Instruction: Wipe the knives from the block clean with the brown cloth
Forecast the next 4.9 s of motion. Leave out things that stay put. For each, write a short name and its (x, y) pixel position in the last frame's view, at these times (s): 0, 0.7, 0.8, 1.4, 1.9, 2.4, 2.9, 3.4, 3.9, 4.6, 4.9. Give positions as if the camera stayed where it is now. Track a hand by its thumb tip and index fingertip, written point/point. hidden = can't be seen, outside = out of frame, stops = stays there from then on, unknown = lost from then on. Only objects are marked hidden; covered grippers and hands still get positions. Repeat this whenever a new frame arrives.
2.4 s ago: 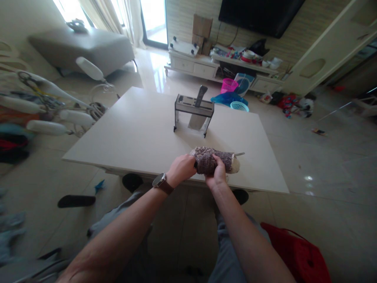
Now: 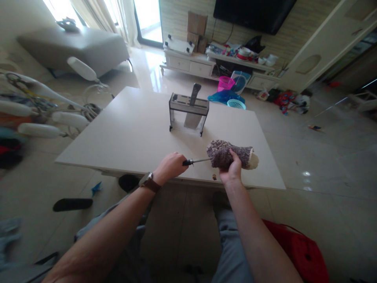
steel honing rod with black handle: (199, 160) (192, 165) (192, 165) (191, 165) (192, 165) (197, 161) (199, 158) (192, 166) (194, 164) stops
brown fluffy cloth: (230, 155) (210, 160) (209, 160) (208, 160) (210, 160) (216, 154) (239, 154) (212, 151) (212, 154) (215, 158) (214, 158)
left hand: (186, 164)/(183, 168) (190, 167)/(188, 168) (190, 167)/(188, 168) (189, 167)/(187, 168) (189, 166)/(188, 168) (194, 164)/(191, 166) (181, 162)/(179, 166) (198, 169)/(194, 174) (196, 166)/(194, 168) stops
right hand: (228, 150)/(227, 148) (208, 154)/(207, 152) (208, 154)/(207, 152) (206, 155)/(206, 154) (208, 155)/(206, 154) (216, 151)/(213, 149) (240, 149)/(238, 147) (208, 151)/(211, 147) (209, 151)/(209, 149) (212, 153)/(211, 151) (211, 154)/(210, 152)

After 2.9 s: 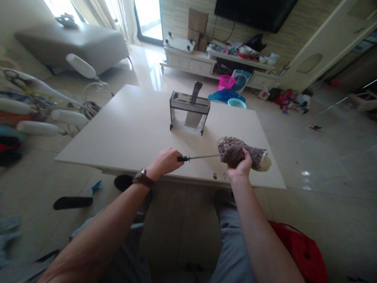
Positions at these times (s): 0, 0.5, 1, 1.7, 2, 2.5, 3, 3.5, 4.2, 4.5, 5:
steel honing rod with black handle: (200, 157) (193, 165) (195, 163) (197, 165) (196, 165) (195, 165) (195, 165) (192, 162) (200, 142) (192, 125) (181, 125)
brown fluffy cloth: (240, 153) (213, 150) (213, 153) (216, 157) (214, 158) (212, 158) (212, 158) (212, 154) (249, 152) (224, 146) (210, 145)
left hand: (182, 161)/(179, 165) (198, 168)/(195, 173) (197, 165)/(195, 167) (198, 167)/(196, 168) (196, 168)/(194, 168) (194, 168)/(192, 168) (194, 168)/(192, 169) (193, 164)/(191, 166) (190, 157)/(185, 164) (196, 147)/(193, 154) (197, 145)/(196, 146)
right hand: (241, 148)/(239, 146) (209, 150)/(212, 146) (210, 150)/(210, 148) (213, 153)/(212, 150) (212, 153)/(211, 151) (209, 153)/(209, 152) (210, 153)/(209, 153) (207, 151)/(210, 148) (245, 146)/(246, 144) (222, 146)/(224, 142) (209, 151)/(212, 145)

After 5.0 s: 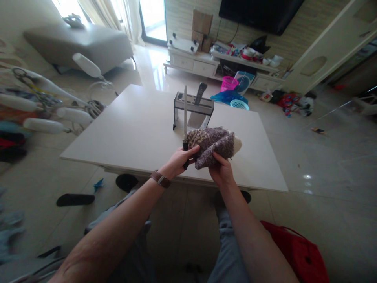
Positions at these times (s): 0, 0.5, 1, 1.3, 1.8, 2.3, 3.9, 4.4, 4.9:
steel honing rod with black handle: (186, 126) (163, 118) (206, 127) (234, 131) (218, 129) (188, 140) (189, 161) (180, 155) (185, 160)
brown fluffy cloth: (213, 146) (195, 147) (197, 143) (201, 150) (183, 140) (178, 134) hidden (161, 130) hidden
left hand: (201, 146)/(199, 147) (194, 144)/(186, 148) (208, 156)/(206, 158) (209, 159)/(199, 147) (179, 138)/(182, 133) (168, 124)/(180, 124) unknown
right hand: (212, 152)/(215, 146) (216, 151)/(223, 150) (195, 152)/(197, 150) (210, 147)/(209, 146) (214, 153)/(213, 154) (190, 159)/(190, 157) (187, 164)/(189, 170) (186, 168)/(189, 173) (184, 165)/(187, 171)

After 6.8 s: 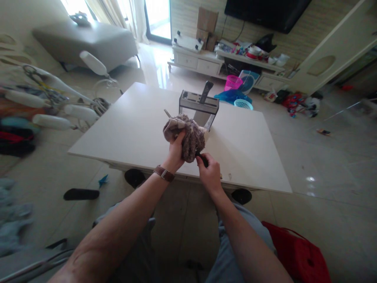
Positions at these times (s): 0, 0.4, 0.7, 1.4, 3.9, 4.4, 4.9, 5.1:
steel honing rod with black handle: (200, 155) (197, 152) (196, 148) (206, 155) (190, 154) (186, 153) (194, 159) (194, 160)
brown fluffy cloth: hidden (183, 133) (183, 137) (192, 143) hidden hidden hidden (183, 136)
right hand: (196, 156)/(196, 160) (198, 157)/(198, 158) (200, 157)/(201, 157) (202, 156)/(202, 155) (195, 166)/(194, 168) (196, 168)/(193, 166) (194, 167)/(191, 165) (192, 168)/(190, 166)

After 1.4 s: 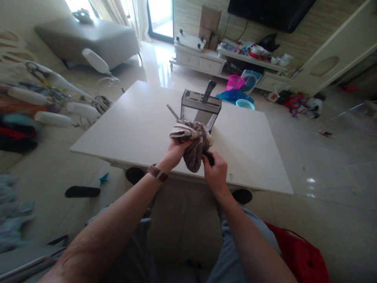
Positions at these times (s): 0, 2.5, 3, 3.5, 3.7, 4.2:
steel honing rod with black handle: (207, 155) (191, 153) (187, 153) (195, 159) stops
brown fluffy cloth: (193, 142) hidden hidden hidden (185, 135) (188, 135)
right hand: (203, 155)/(203, 154) (196, 166)/(195, 167) (197, 168)/(194, 165) (195, 167)/(191, 165) stops

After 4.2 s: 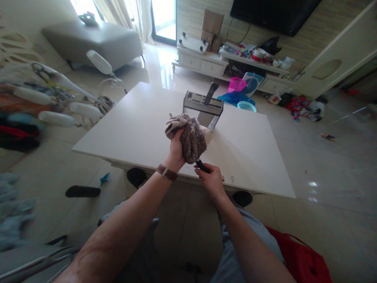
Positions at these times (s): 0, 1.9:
steel honing rod with black handle: (199, 163) (195, 156)
brown fluffy cloth: (190, 137) (182, 133)
left hand: (185, 125)/(193, 124) (172, 118)/(186, 116)

